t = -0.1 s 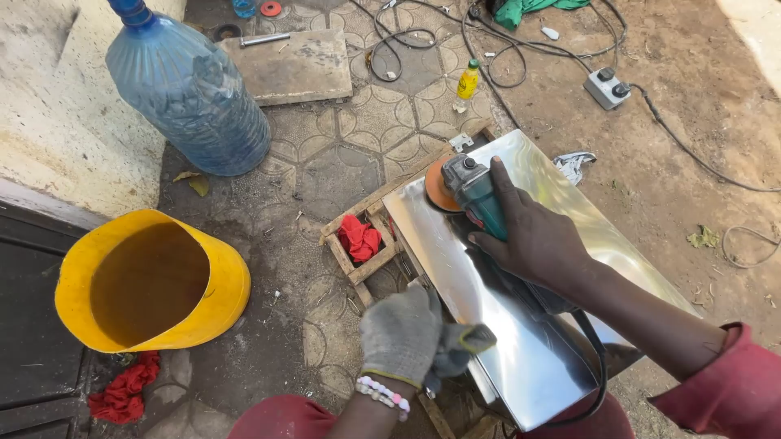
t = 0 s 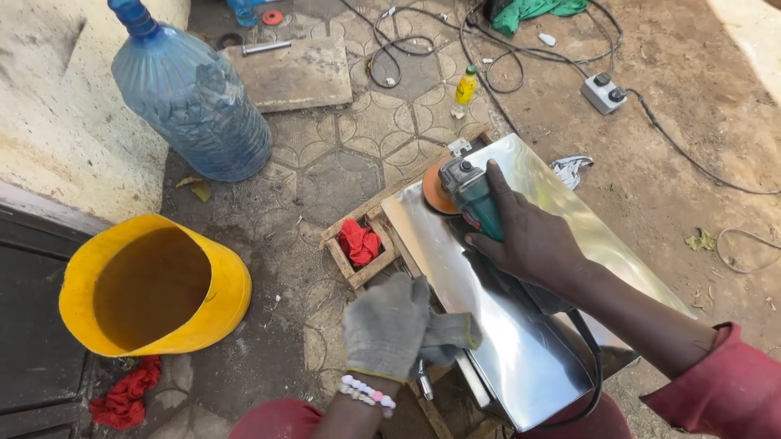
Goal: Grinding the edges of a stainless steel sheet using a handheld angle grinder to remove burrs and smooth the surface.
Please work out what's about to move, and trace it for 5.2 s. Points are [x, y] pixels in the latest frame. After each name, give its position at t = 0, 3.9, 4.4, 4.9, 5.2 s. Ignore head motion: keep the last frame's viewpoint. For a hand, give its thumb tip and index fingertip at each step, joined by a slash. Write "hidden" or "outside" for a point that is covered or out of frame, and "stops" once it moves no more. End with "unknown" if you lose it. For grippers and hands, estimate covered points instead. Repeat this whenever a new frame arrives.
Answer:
folded grey work glove with yellow cuff: [450, 334] [467, 253] [468, 247] stops
left hand: [428, 271]/[419, 288] [440, 215]/[439, 233] [442, 210]/[438, 231] [447, 209]/[445, 222] [445, 209]/[446, 218]
right hand: [469, 242]/[492, 162] outside outside [508, 226]/[527, 187] [488, 234]/[510, 195]

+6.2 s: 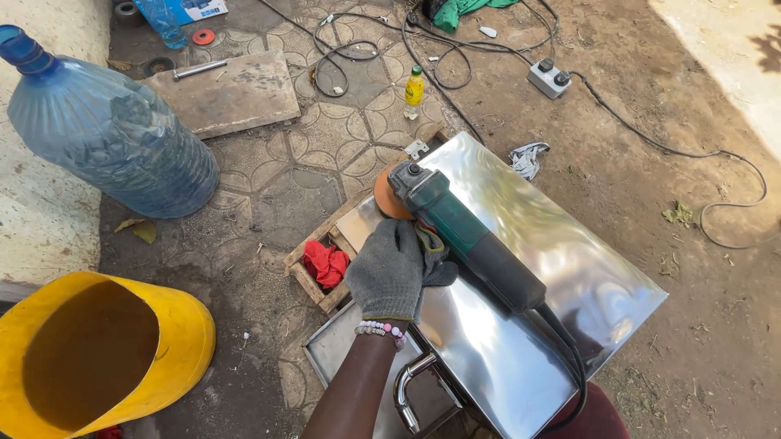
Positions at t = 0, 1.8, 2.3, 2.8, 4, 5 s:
left hand: [406, 224]/[404, 239] [423, 231]/[418, 234] [422, 231]/[419, 231] [418, 232]/[414, 238] [417, 231]/[414, 239] [424, 230]/[414, 238]

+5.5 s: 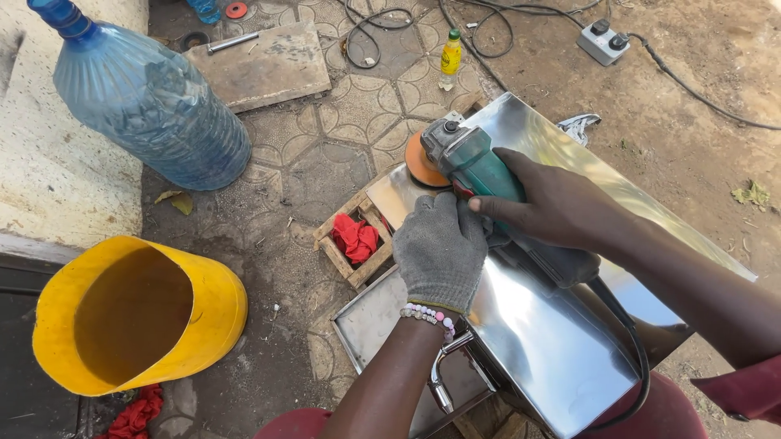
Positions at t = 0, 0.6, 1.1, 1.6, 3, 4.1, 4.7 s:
teal angle grinder with orange disc: [503, 201] [502, 201] [498, 199] [515, 167] [512, 156] stops
folded grey work glove with yellow cuff: hidden [491, 234] [490, 231] [487, 219] [489, 216] [493, 219] [495, 218]
right hand: [466, 200]/[497, 152] [461, 202]/[493, 153] [457, 195]/[489, 157] [463, 164]/[512, 137] [483, 166]/[517, 124] [488, 157]/[519, 121] [489, 157]/[520, 117]

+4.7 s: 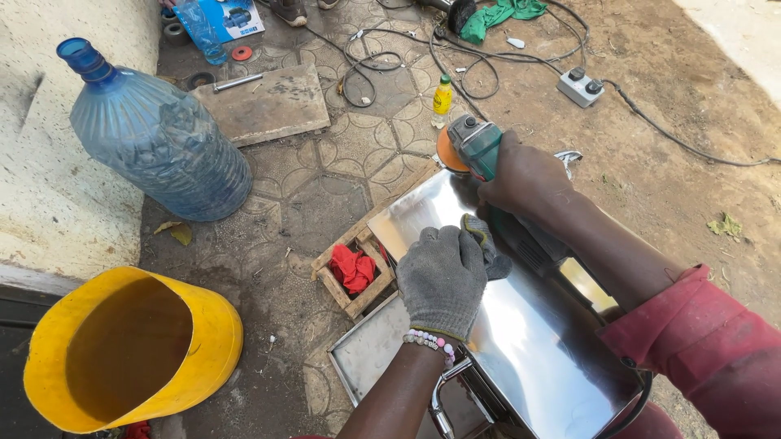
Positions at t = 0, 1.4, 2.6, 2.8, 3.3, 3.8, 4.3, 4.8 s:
teal angle grinder with orange disc: [503, 189] [508, 180] [515, 185] [502, 209] [508, 190] [499, 185] [489, 210] [500, 197]
right hand: [480, 191]/[507, 155] [484, 191]/[504, 155] [483, 194]/[513, 162] [477, 217]/[501, 176] [482, 200]/[507, 163] [477, 198]/[499, 161] [468, 215]/[495, 174] [477, 208]/[501, 162]

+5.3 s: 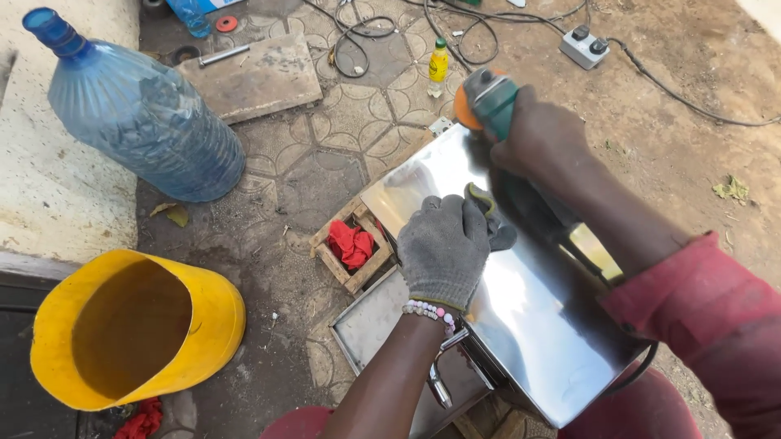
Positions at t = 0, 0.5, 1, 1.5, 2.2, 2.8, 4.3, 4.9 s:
teal angle grinder with orange disc: [515, 149] [500, 149] [439, 187] [425, 227] [437, 200] [452, 182] [438, 206] [437, 205]
folded grey work glove with yellow cuff: [492, 218] [492, 217] [523, 284] [527, 287] [534, 292] [534, 282] [533, 286] [534, 289]
left hand: [465, 201]/[460, 220] [465, 199]/[461, 221] [500, 257]/[490, 281] [496, 258]/[493, 279] [497, 253]/[495, 269] stops
right hand: [492, 156]/[521, 119] [474, 158]/[501, 122] [425, 194]/[433, 145] [407, 236]/[404, 184] [423, 210]/[426, 169] [432, 194]/[444, 150] [422, 222]/[421, 174] [420, 220]/[421, 175]

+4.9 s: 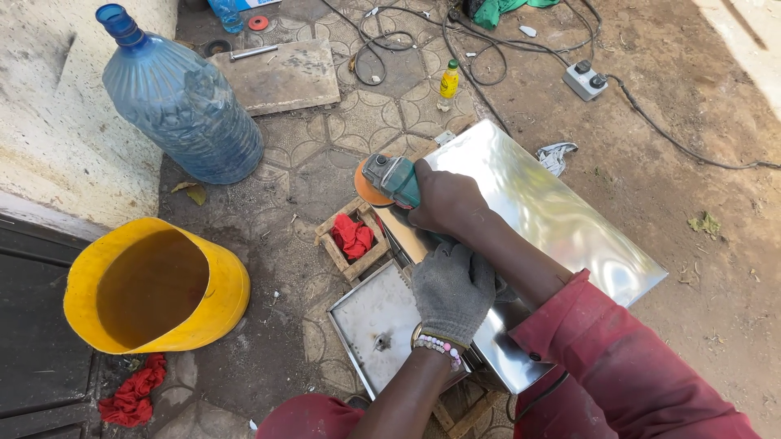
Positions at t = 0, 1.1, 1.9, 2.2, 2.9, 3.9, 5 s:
teal angle grinder with orange disc: [431, 207] [430, 203] [438, 205] [446, 205] [451, 201] [448, 201] [444, 201]
right hand: [415, 218]/[420, 180] [411, 218]/[418, 178] [425, 216]/[427, 172] [431, 215]/[436, 172] stops

